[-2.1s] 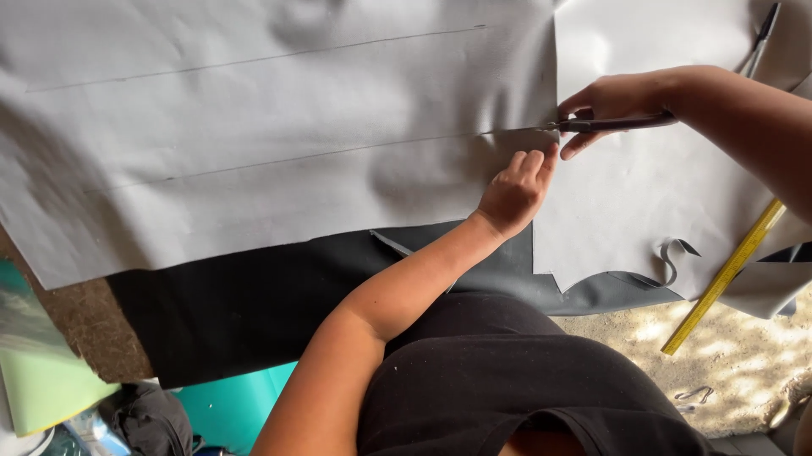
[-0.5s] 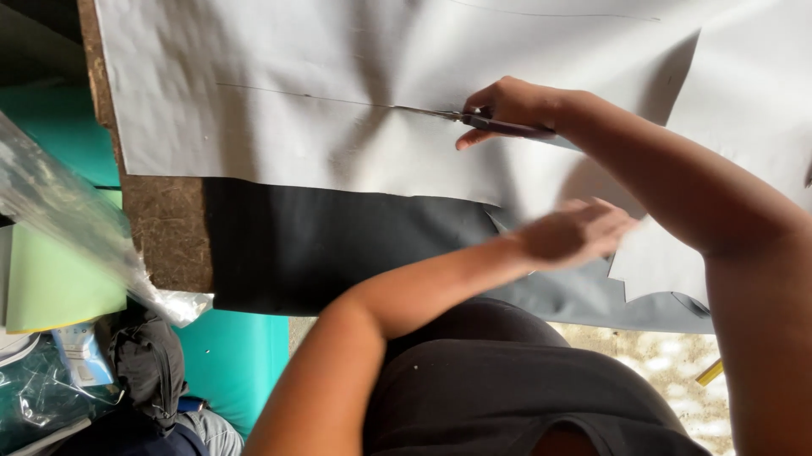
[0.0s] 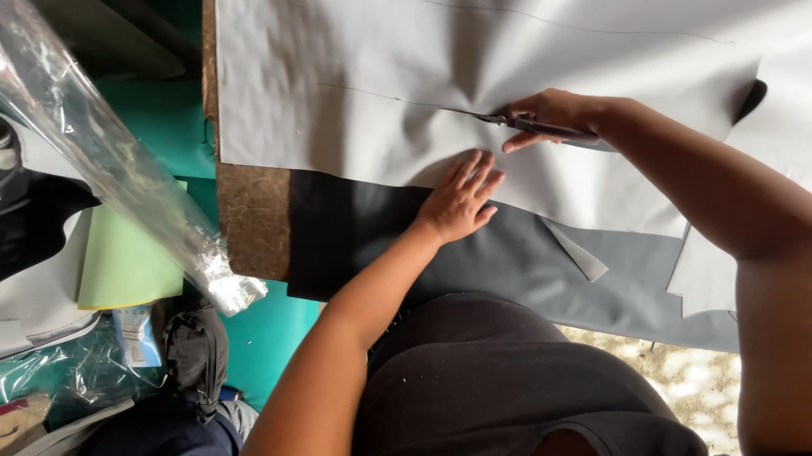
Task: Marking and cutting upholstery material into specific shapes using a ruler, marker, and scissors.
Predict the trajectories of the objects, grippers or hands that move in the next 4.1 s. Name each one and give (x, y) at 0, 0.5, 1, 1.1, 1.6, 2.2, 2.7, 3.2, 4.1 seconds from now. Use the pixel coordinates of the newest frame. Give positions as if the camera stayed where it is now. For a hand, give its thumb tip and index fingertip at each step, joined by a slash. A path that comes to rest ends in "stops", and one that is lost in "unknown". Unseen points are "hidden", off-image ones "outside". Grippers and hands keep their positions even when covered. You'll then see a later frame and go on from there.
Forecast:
scissors with maroon handles: (523, 124) (510, 117) (489, 117) (481, 113) (401, 100) (221, 63) (612, 65) outside outside
left hand: (496, 207)/(504, 174) (496, 207)/(503, 175) (497, 207)/(503, 178) (497, 208)/(503, 178) (496, 207)/(504, 178) (492, 205)/(501, 177) (510, 212)/(499, 195) (706, 149)/(749, 104) (738, 128)/(772, 102)
right hand: (505, 153)/(510, 131) (495, 140)/(497, 134) (478, 141)/(471, 118) (469, 140)/(468, 120) (382, 129)/(393, 106) (192, 94)/(225, 78) (586, 77)/(599, 84) outside outside

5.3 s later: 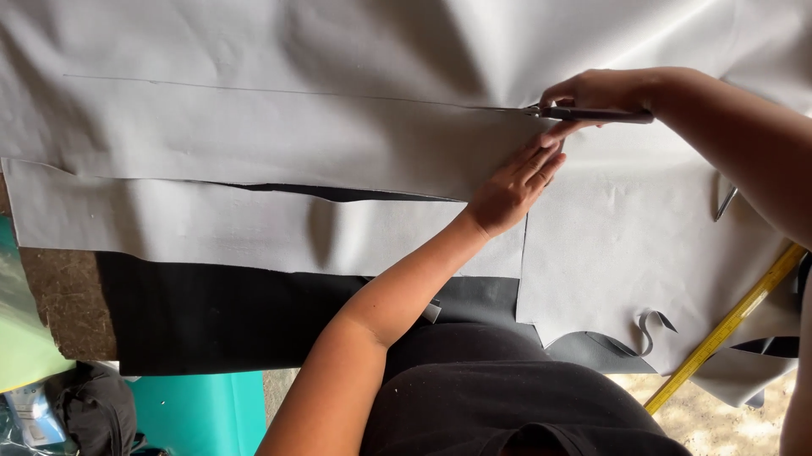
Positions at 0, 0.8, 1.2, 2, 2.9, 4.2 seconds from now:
scissors with maroon handles: (565, 113) (435, 109) (359, 102) (270, 92) (120, 79) (585, 212)
left hand: (549, 171)/(562, 154) (543, 198)/(570, 179) (550, 212)/(573, 197) (323, 220)/(309, 181) (334, 219)/(325, 179) (362, 249)/(363, 233)
right hand: (547, 141)/(548, 128) (409, 140)/(435, 122) (329, 134)/(352, 115) (249, 121)/(275, 107) (101, 113)/(128, 92) (567, 205)/(593, 203)

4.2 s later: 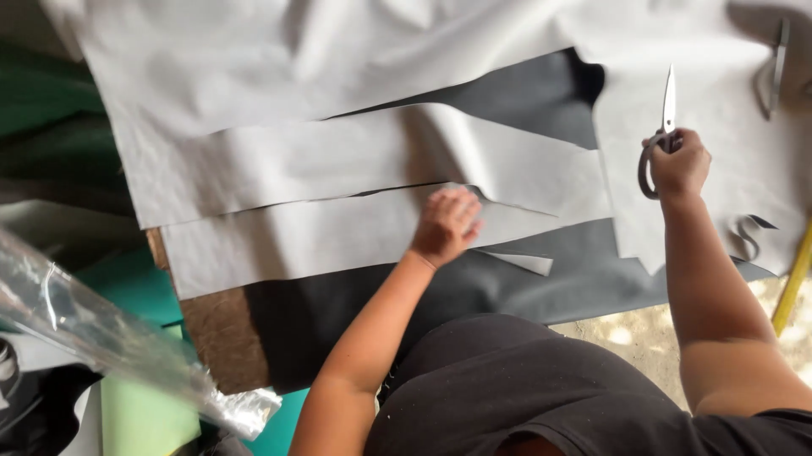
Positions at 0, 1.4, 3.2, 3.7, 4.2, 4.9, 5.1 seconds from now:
scissors with maroon handles: (666, 137) (687, 189) (687, 189) (687, 189) (687, 189) (687, 189) (673, 188)
long light gray upholstery strips: (374, 190) outside outside (555, 38) (528, 157) (453, 171) (460, 179)
left hand: (480, 221)/(478, 207) outside unknown

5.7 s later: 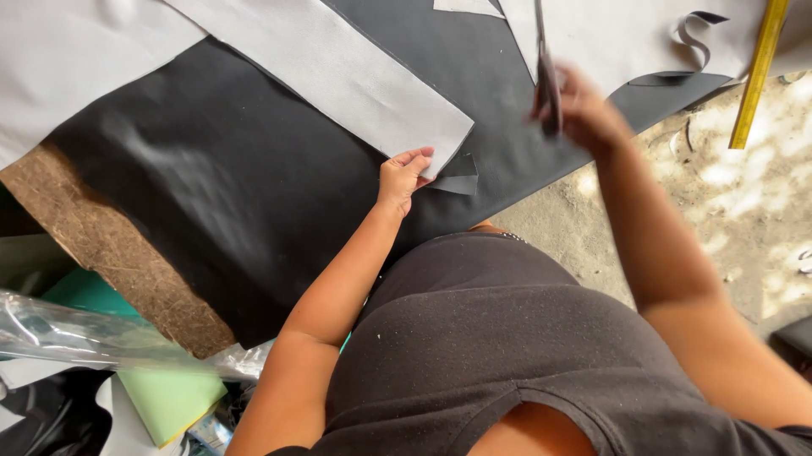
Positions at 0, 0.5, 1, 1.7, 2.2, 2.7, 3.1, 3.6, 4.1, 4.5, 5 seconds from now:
scissors with maroon handles: (547, 73) (499, 197) (489, 202) (470, 177) (457, 169) (442, 160) (431, 157) (429, 153) (417, 150) (421, 147) (399, 139)
long light gray upholstery strips: (336, 70) (349, 90) (354, 94) (349, 94) (342, 94) (338, 97) (334, 98) (339, 98) (335, 98) (330, 96) (323, 98)
left hand: (432, 158)/(432, 150) (444, 175)/(439, 164) (444, 177)/(436, 161) (445, 185)/(438, 165) (447, 189)/(439, 168) (448, 194)/(439, 174) (450, 198)/(437, 174) (421, 176)/(405, 155) (412, 187)/(398, 157) (413, 191)/(399, 159) (415, 200)/(402, 167)
right hand: (543, 104)/(544, 68) (485, 196)/(489, 200) (476, 199)/(485, 208) (457, 172)/(472, 182) (447, 161)/(467, 176) (432, 153)/(452, 163) (423, 146)/(443, 156) (417, 139)/(439, 150) (413, 138)/(440, 151) (418, 134)/(439, 146) (396, 126)/(423, 138)

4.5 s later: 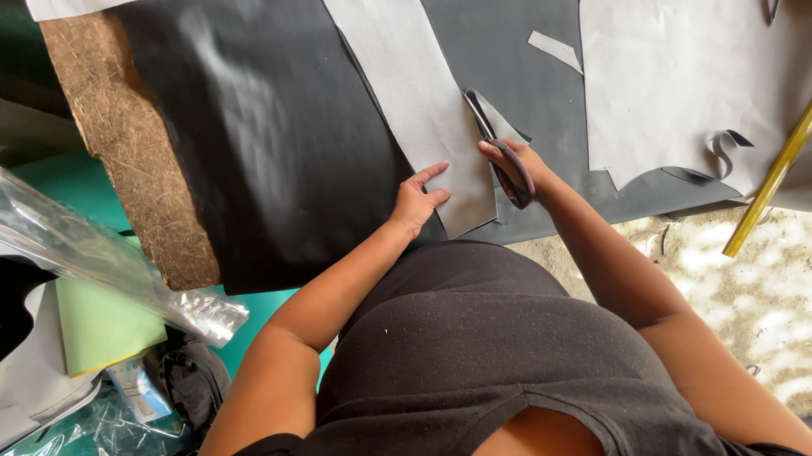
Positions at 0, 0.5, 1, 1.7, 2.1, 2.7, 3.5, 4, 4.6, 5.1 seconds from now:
scissors with maroon handles: (499, 148) (492, 132) (483, 124) (483, 183) (489, 192) (488, 192) (492, 198) (486, 191) (482, 173) (466, 139)
long light gray upholstery strips: (409, 79) (405, 77) (401, 85) (397, 108) (403, 103) (400, 93) (407, 110) (398, 104) (399, 102) (392, 105)
left hand: (450, 193)/(447, 160) (452, 201)/(450, 167) (451, 213)/(450, 178) (418, 185)/(415, 160) (371, 105)/(340, 78) outside (411, 196)/(402, 208) (421, 199)/(421, 176) (419, 213)/(427, 186) (417, 229)/(426, 202)
right hand: (478, 142)/(488, 161) (465, 127)/(479, 148) (454, 116)/(466, 139) (465, 189)/(470, 197) (473, 217)/(475, 209) (470, 214)/(479, 208) (477, 224)/(476, 218) (467, 191)/(472, 205) (459, 164)/(463, 174) (443, 132)/(454, 157)

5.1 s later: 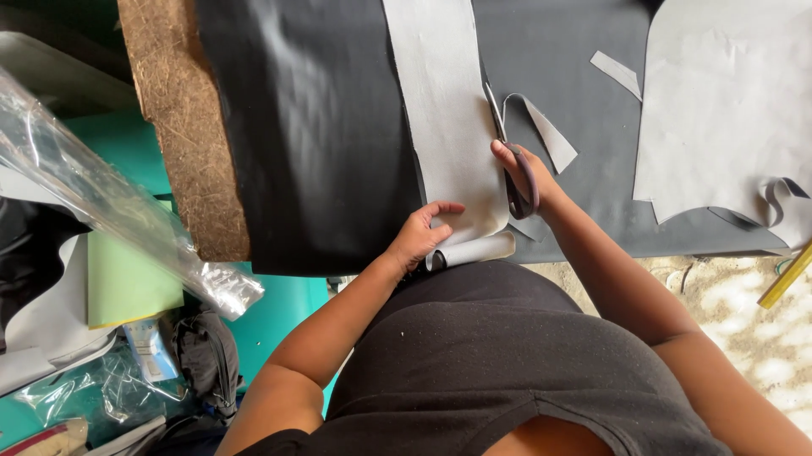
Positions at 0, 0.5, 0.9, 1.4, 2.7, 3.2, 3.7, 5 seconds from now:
scissors with maroon handles: (511, 151) (509, 145) (502, 133) (503, 123) (538, 195) (628, 83) (612, 151) (612, 151)
long light gray upholstery strips: (444, 108) (446, 103) (447, 100) (445, 97) (451, 114) (463, 96) (424, 50) (424, 50)
left hand: (450, 234)/(462, 209) (444, 246)/(463, 225) (442, 254)/(461, 237) (445, 257)/(467, 245) (436, 177)/(429, 185) (455, 104)/(440, 101) (421, 124)/(411, 84) (653, 81)/(630, 52)
right hand: (491, 142)/(495, 167) (484, 132)/(495, 165) (479, 115)/(487, 147) (475, 112)/(478, 136) (507, 202)/(502, 202) (593, 78)/(608, 81) (654, 170)/(673, 165) outside

